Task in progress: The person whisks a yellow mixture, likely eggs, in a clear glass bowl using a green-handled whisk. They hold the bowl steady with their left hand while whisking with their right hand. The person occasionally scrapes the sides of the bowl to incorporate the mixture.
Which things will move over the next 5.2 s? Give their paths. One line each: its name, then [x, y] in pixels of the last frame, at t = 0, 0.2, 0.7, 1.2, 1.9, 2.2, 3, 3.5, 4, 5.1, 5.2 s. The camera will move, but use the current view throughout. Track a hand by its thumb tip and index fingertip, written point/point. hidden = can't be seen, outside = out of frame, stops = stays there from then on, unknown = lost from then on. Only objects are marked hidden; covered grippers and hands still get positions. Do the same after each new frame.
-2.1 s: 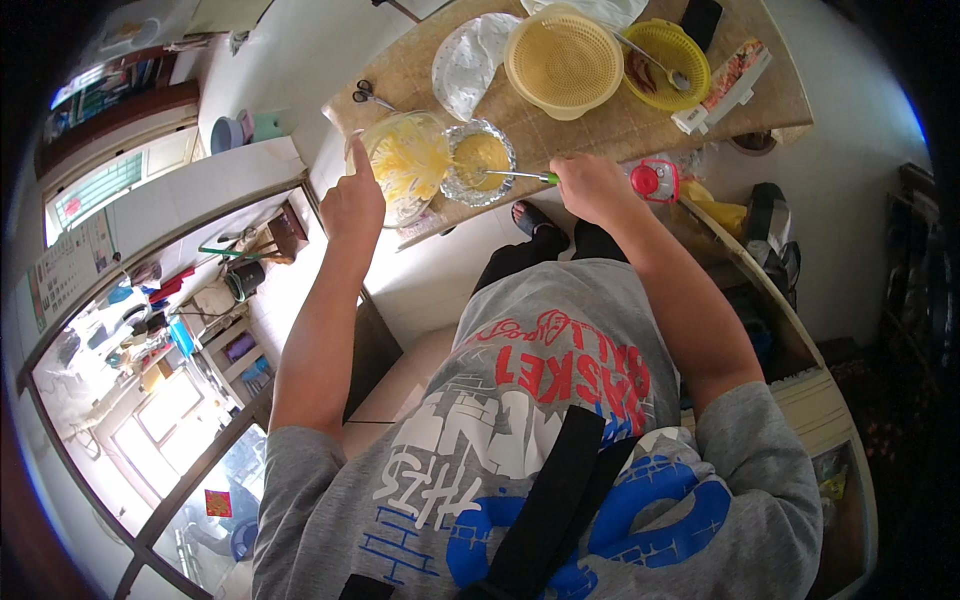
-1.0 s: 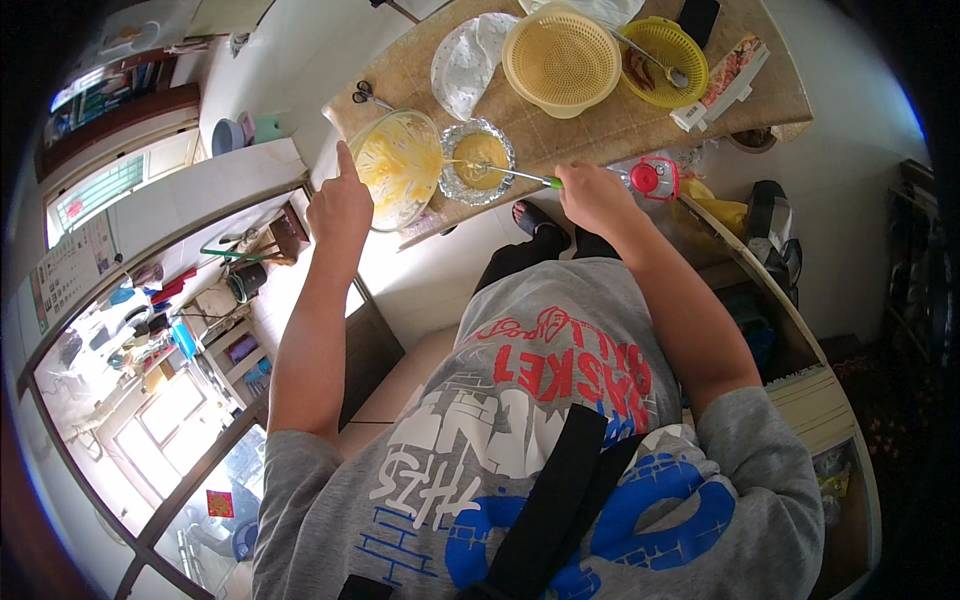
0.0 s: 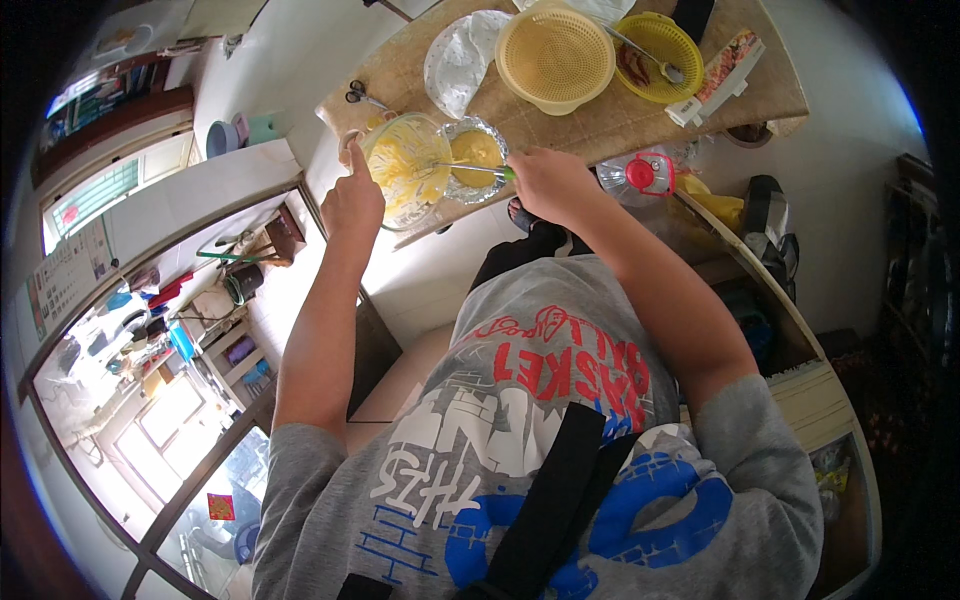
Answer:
green-handled whisk: [468, 168] [449, 157] [477, 167] [498, 173] [506, 168] [506, 170] [425, 205] [431, 190] [419, 182] [409, 181] [416, 170]
left hand: [365, 185]/[352, 144] [365, 182]/[354, 138] [360, 184]/[348, 144] [343, 188]/[329, 150] [345, 192]/[331, 155] [347, 195]/[333, 158] [360, 198]/[349, 169] [359, 196]/[351, 163] stops
right hand: [520, 179]/[524, 173] [491, 163]/[494, 158] [530, 172]/[533, 170] [541, 186]/[546, 182] [538, 191]/[550, 186] [541, 191]/[552, 187] [470, 218]/[472, 208] [480, 206]/[477, 197] [472, 202]/[471, 193] [452, 202]/[457, 199] [454, 198]/[460, 195]

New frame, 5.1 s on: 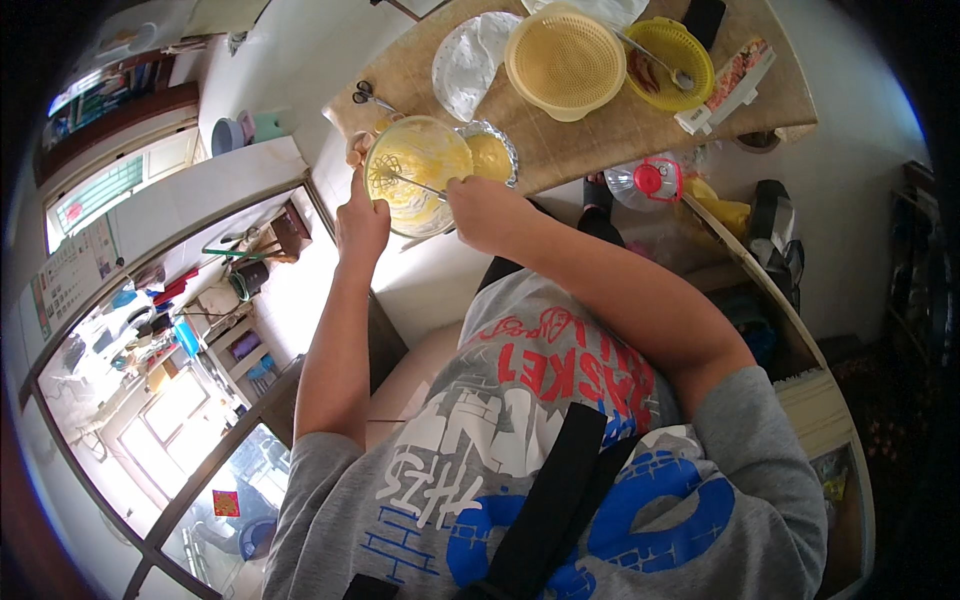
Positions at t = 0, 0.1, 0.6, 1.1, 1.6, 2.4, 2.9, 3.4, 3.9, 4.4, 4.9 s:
green-handled whisk: [420, 186] [427, 175] [449, 175] [434, 179] [431, 184] [429, 200] [438, 203] [443, 170] [447, 180] [427, 177] [431, 182]
right hand: [463, 208]/[468, 205] [465, 203]/[471, 201] [480, 199]/[483, 198] [473, 203]/[479, 202] [473, 209]/[480, 207] [478, 210]/[482, 209] [484, 220]/[488, 216] [485, 198]/[485, 193] [483, 199]/[482, 197] [474, 195]/[477, 195] [483, 199]/[479, 197]

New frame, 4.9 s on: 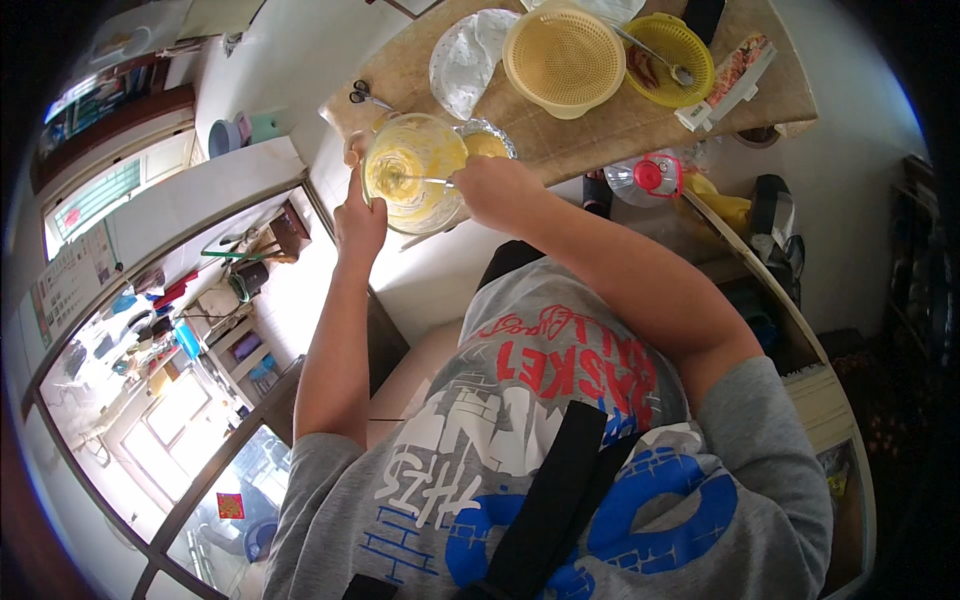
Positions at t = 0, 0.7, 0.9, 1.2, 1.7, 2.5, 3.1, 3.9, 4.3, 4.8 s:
green-handled whisk: [427, 180] [442, 179] [448, 171] [450, 180] [446, 190] [449, 192] [441, 177] [462, 200] [455, 202] [435, 204]
right hand: [480, 195]/[476, 194] [480, 197]/[476, 192] [485, 194]/[484, 190] [486, 192]/[486, 189] [487, 195]/[484, 192] [490, 207]/[491, 205] [481, 201]/[485, 201] [504, 228]/[496, 211] [493, 234]/[481, 217] [486, 231]/[472, 213]

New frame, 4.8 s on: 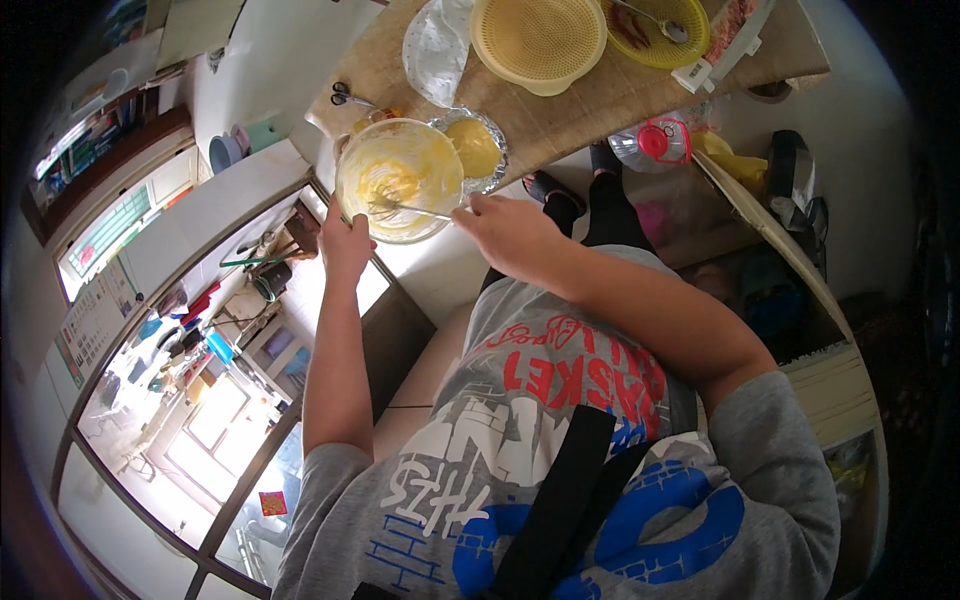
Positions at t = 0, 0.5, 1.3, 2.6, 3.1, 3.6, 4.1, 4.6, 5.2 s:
green-handled whisk: [425, 213] [430, 205] [434, 192] [438, 189] [422, 202] [424, 203] [433, 191] [416, 210] [422, 211]
right hand: [481, 234]/[465, 217] [481, 233]/[468, 213] [479, 227]/[463, 202] [484, 218]/[472, 197] [479, 227]/[463, 203] [476, 228]/[463, 208] [477, 225]/[460, 199] [469, 234]/[453, 210] [473, 234]/[461, 214]

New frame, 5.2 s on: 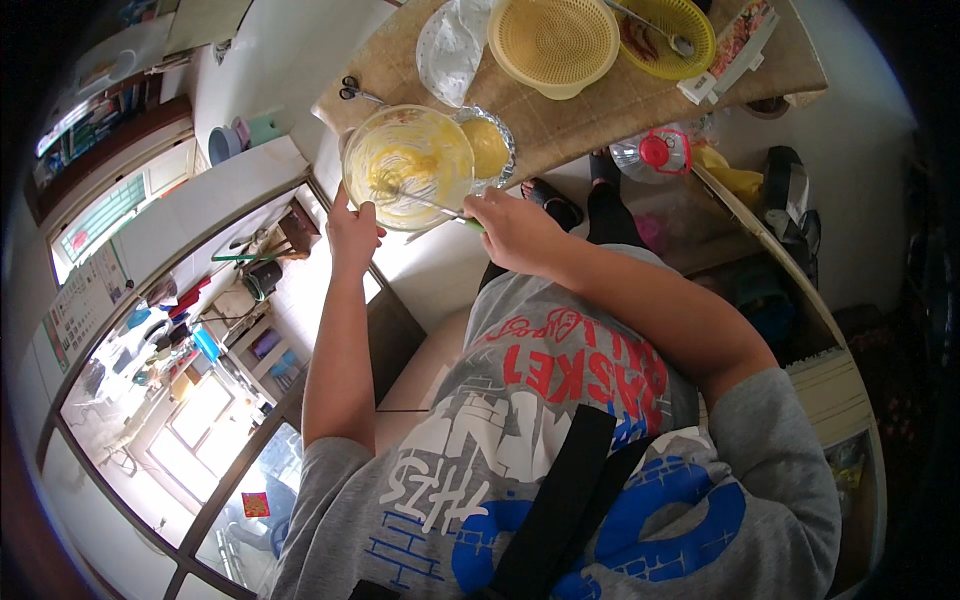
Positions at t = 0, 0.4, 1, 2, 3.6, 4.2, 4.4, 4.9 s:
green-handled whisk: [434, 206] [433, 206] [449, 195] [436, 191] [431, 190] [446, 176] [446, 183] [442, 184]
right hand: [484, 231]/[473, 211] [482, 235]/[472, 216] [490, 228]/[483, 208] [474, 225]/[467, 199] [482, 226]/[470, 200] [483, 215]/[474, 189] [486, 221]/[476, 195] [482, 222]/[474, 198]

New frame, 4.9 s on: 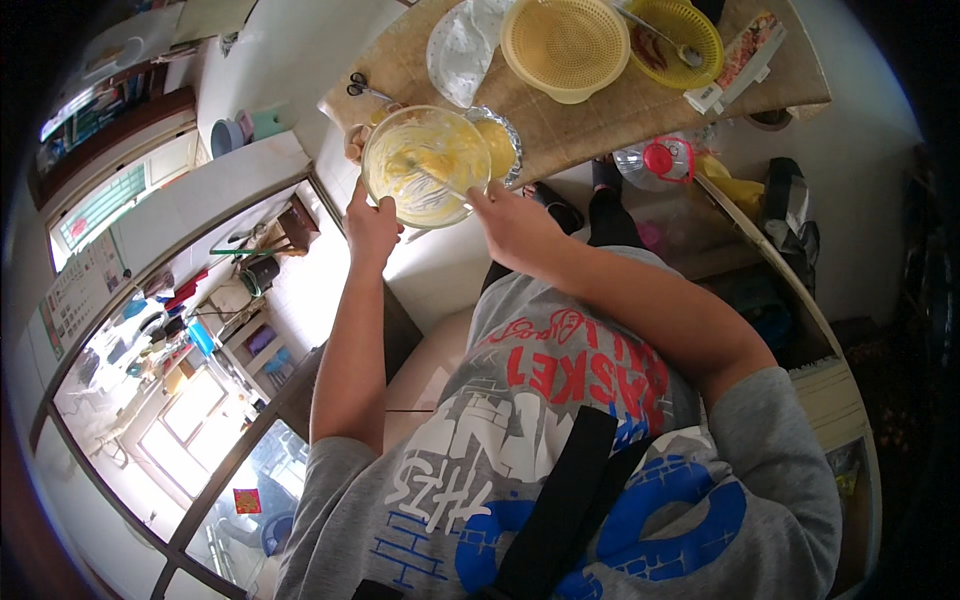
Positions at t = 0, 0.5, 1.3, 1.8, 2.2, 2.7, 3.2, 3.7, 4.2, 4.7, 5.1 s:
green-handled whisk: [447, 186] [447, 180] [440, 162] [443, 124] [448, 123] [427, 128] [429, 152] [427, 174] [437, 189] [425, 180] [431, 177]
right hand: [486, 226]/[480, 201] [486, 216]/[474, 196] [475, 168]/[476, 163] [479, 105]/[485, 104] [484, 102]/[480, 101] [467, 102]/[460, 100] [468, 149]/[465, 137] [461, 215]/[461, 198] [473, 224]/[466, 202] [479, 221]/[462, 198] [481, 218]/[469, 201]

